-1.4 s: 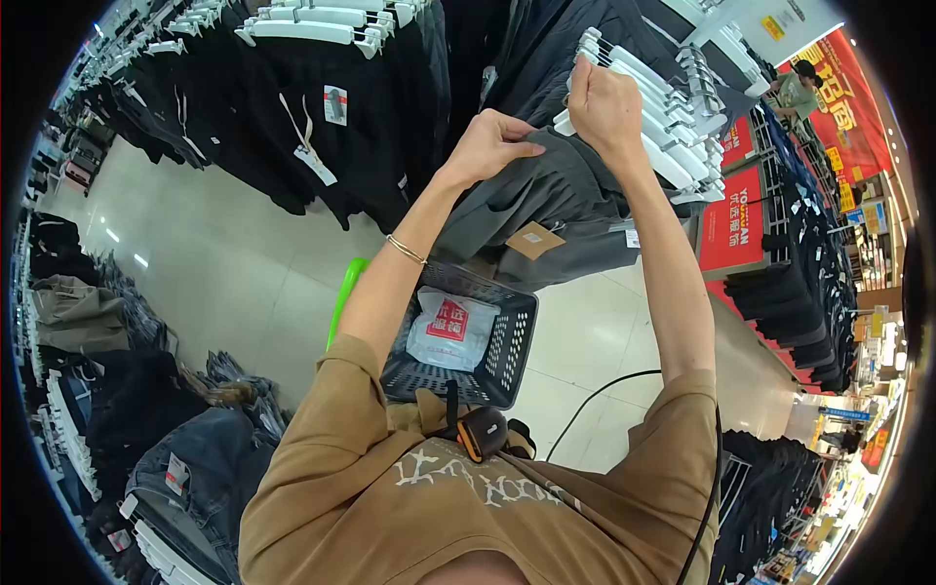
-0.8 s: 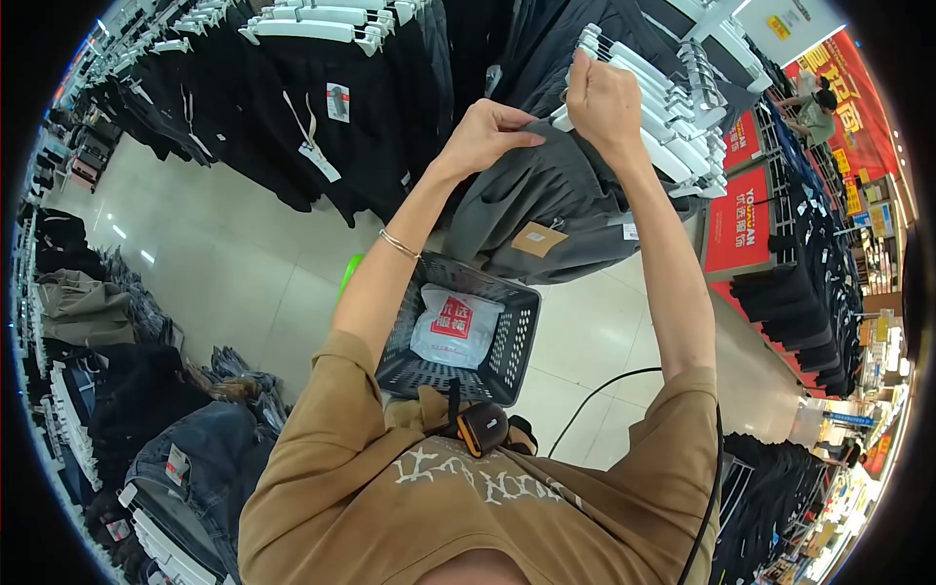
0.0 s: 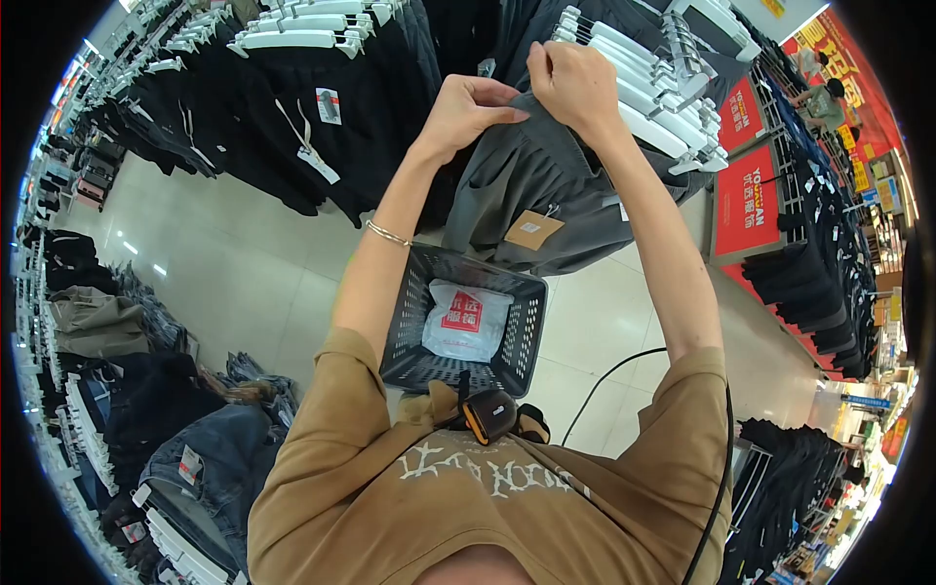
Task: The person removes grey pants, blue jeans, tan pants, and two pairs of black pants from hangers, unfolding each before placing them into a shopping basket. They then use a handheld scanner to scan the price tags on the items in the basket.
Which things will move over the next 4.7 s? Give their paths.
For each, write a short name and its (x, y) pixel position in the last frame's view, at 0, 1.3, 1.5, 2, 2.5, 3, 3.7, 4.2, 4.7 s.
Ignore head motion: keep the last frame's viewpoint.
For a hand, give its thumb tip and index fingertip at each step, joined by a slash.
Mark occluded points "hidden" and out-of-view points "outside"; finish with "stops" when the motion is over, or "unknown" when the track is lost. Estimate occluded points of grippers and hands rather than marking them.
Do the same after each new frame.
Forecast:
grey pants: (538, 187) (561, 190) (553, 192) (558, 178) (558, 187) stops
left hand: (522, 117)/(518, 99) (532, 107)/(519, 95) (523, 99)/(514, 91) (522, 97)/(519, 85) (549, 119)/(538, 80) (542, 104)/(533, 86) (537, 101)/(523, 85) (379, 204)/(366, 187) (359, 301)/(347, 292)
right hand: (535, 42)/(550, 65) (532, 54)/(555, 65) (531, 57)/(553, 65) (543, 70)/(564, 65) (691, 218)/(706, 212) (693, 195)/(692, 187) (682, 200)/(692, 181) (700, 290)/(709, 281) (574, 380)/(571, 376)

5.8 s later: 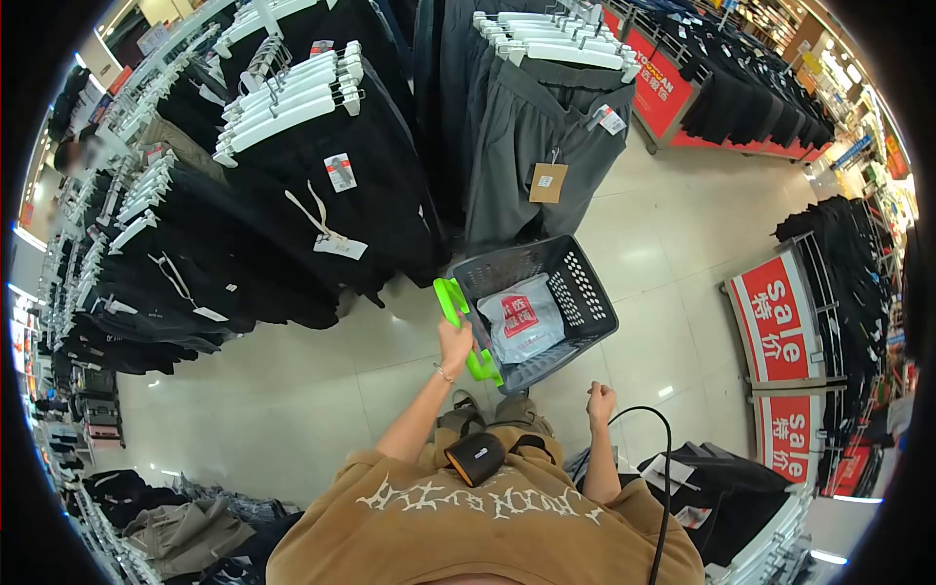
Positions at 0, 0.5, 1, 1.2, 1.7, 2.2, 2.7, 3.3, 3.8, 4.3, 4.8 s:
black shopping basket with green handle: (532, 312) (531, 313) (532, 315) (535, 312) (540, 303) (539, 316) (550, 332) (560, 350) (561, 356) (549, 348) (556, 341)
left hand: (468, 322)/(461, 314) (465, 323)/(458, 312) (458, 316)/(453, 308) (462, 312)/(452, 310) (456, 291)/(445, 290) (462, 273)/(460, 263) (499, 257)/(495, 244) (553, 263)/(551, 245) (576, 267)/(575, 260) (593, 238)/(592, 226) (515, 88)/(500, 73)
right hand: (595, 382)/(589, 393) (587, 399)/(580, 408) (615, 355)/(608, 365) (635, 303)/(627, 311) (645, 281)/(636, 292) (580, 381)/(570, 387) (551, 426)/(540, 429) (562, 421)/(548, 427) (608, 307)/(598, 317) (619, 236)/(614, 241) (510, 30)/(520, 26)

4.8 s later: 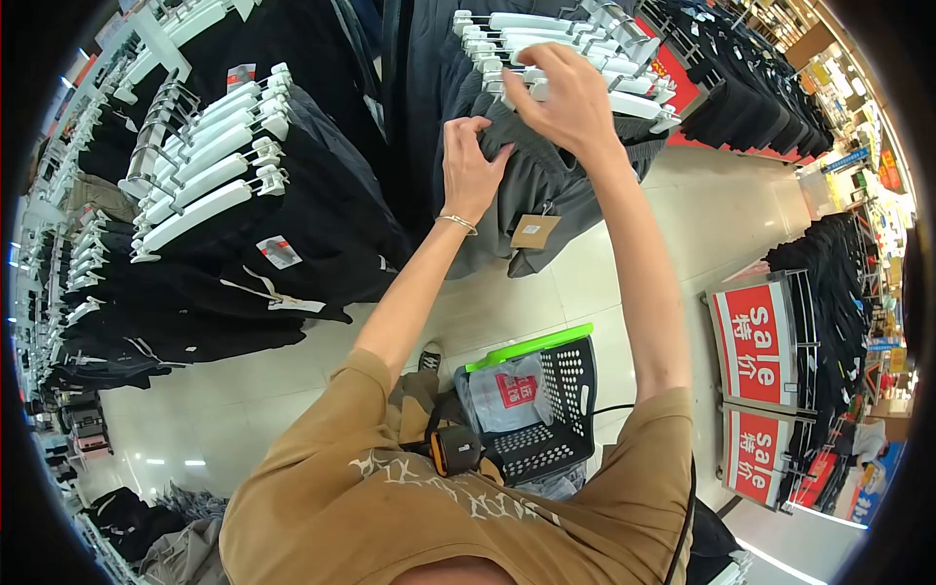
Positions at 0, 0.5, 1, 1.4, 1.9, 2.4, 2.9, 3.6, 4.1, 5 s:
grey pants: (538, 193) (533, 191) (522, 188) (522, 183) (523, 183) (524, 184) (520, 186) (544, 190) (535, 189) (516, 186)
left hand: (507, 142)/(487, 123) (505, 152)/(483, 124) (484, 152)/(481, 128) (482, 150)/(483, 125) (474, 151)/(477, 128) (480, 139)/(482, 122) (477, 138)/(473, 116) (492, 147)/(483, 93) (434, 134)/(445, 112) (500, 119)/(488, 108)
right hand: (512, 69)/(529, 61) (479, 68)/(508, 75) (470, 64)/(508, 70) (474, 53)/(505, 68) (487, 46)/(505, 69) (489, 48)/(506, 71) (485, 55)/(506, 71) (660, 138)/(666, 130) (671, 178)/(671, 168) (488, 60)/(511, 71)

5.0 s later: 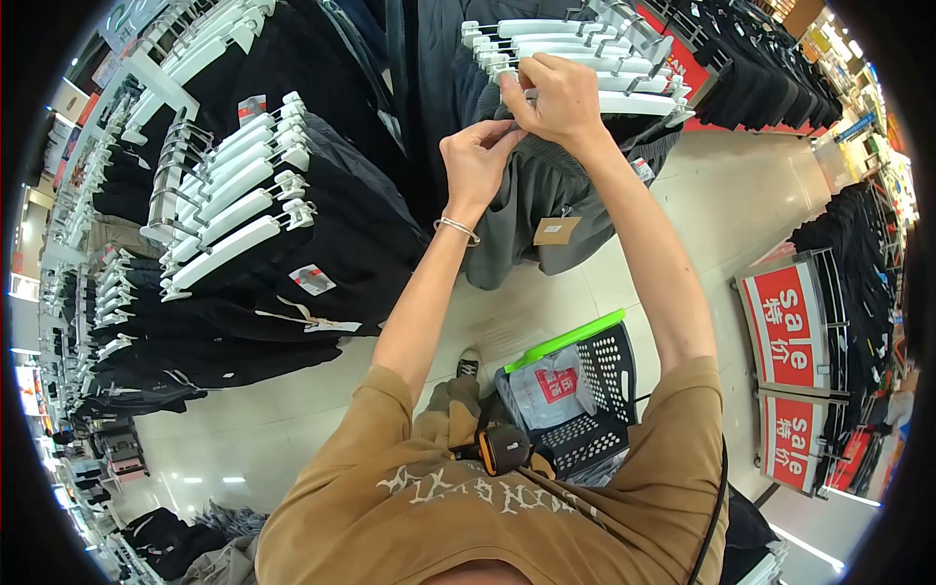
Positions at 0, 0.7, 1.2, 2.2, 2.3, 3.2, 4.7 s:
grey pants: (544, 197) (541, 192) (597, 200) (667, 227) (672, 229) (681, 217) (718, 368)
black shopping basket with green handle: (570, 395) (570, 395) (570, 395) (570, 395) (570, 395) (570, 395) (588, 421)
left hand: (522, 133)/(508, 122) (507, 131)/(498, 122) (533, 142)/(513, 107) (722, 148)/(691, 126) (727, 149)/(695, 132) (732, 145)/(711, 125) (592, 347)/(592, 337)
right hand: (504, 74)/(528, 83) (511, 68)/(528, 80) (690, 136)/(698, 134) (708, 154)/(705, 140) (710, 154)/(706, 140) (716, 145)/(712, 134) (556, 477)/(558, 473)

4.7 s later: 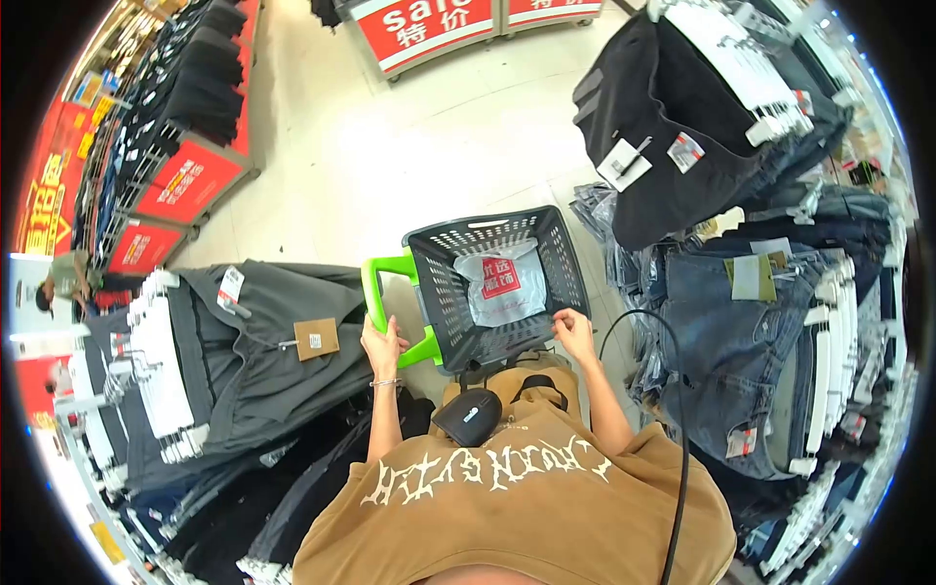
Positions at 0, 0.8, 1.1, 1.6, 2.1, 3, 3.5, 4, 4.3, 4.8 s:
black shopping basket with green handle: (494, 288) (555, 265) (560, 261) (550, 237) (547, 219) (550, 207) (543, 195) stops
black denim shorts: (658, 132) (658, 132) (658, 132) (658, 132) (658, 132) (658, 132) (658, 132) (645, 137) (643, 139) (638, 143)
left hand: (395, 317)/(386, 318) (492, 174)/(475, 185) (512, 162)/(497, 171) (539, 131)/(524, 141) (551, 111)/(534, 116) (544, 104)/(536, 100) (576, 39)/(574, 29) (649, 36)/(648, 32) (637, 38)/(632, 40) (624, 61)/(608, 58)
right hand: (558, 321)/(555, 317) (602, 327)/(599, 325) (610, 313)/(606, 311) (587, 275)/(583, 272) (644, 272)/(616, 282) (764, 137)/(770, 150) (781, 138)/(784, 149) outside/(691, 2) outside outside

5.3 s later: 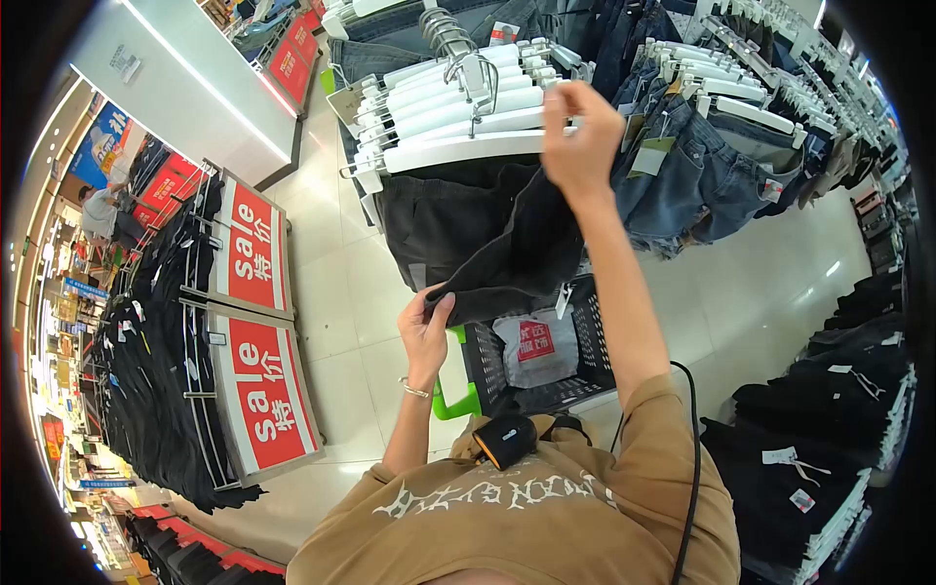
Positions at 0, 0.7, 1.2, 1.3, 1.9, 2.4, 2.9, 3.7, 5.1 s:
black denim shorts: (515, 263) (525, 288) (511, 309) (512, 315) (526, 356) (541, 347) (561, 360) (542, 349) (531, 299)
left hand: (451, 295)/(450, 288) (472, 326)/(470, 314) (444, 333)/(444, 332) (450, 335)/(447, 336) (468, 362)/(466, 360) (505, 348)/(493, 350) (515, 368)/(501, 380) (489, 337)/(483, 334) (510, 302)/(500, 277)
right hand: (545, 99)/(547, 101) (542, 115)/(546, 130) (549, 114)/(547, 126) (547, 116)/(546, 125) (644, 249)/(645, 218) (614, 355)/(614, 320) (652, 337)/(651, 333) (618, 331)/(617, 326) (584, 298)/(576, 275)

